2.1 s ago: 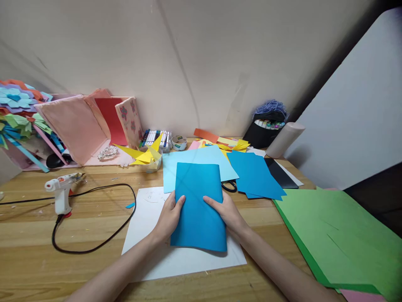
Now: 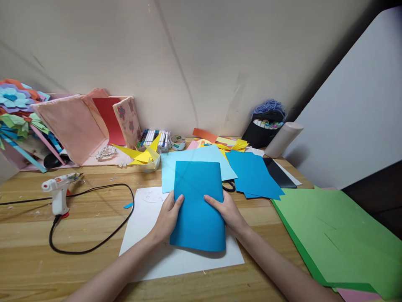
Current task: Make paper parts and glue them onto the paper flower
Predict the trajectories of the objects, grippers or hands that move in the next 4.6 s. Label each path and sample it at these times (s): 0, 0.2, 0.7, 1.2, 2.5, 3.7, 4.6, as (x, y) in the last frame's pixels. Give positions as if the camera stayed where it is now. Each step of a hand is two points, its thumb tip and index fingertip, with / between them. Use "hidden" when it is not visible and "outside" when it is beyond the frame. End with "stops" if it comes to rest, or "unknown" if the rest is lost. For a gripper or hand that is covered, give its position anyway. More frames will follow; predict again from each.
folded blue paper sheet: (198, 206) (198, 206) (196, 206) (198, 207) (195, 215) (194, 209) (193, 201)
left hand: (183, 195)/(186, 187) (183, 195)/(186, 189) (183, 194)/(185, 193) (184, 196)/(186, 194) (184, 198)/(184, 200) (183, 196)/(186, 193) (180, 192)/(182, 192)
right hand: (207, 194)/(207, 183) (206, 195)/(207, 184) (211, 192)/(207, 187) (215, 191)/(210, 183) (220, 199)/(219, 195) (215, 189)/(214, 196) (210, 192)/(207, 198)

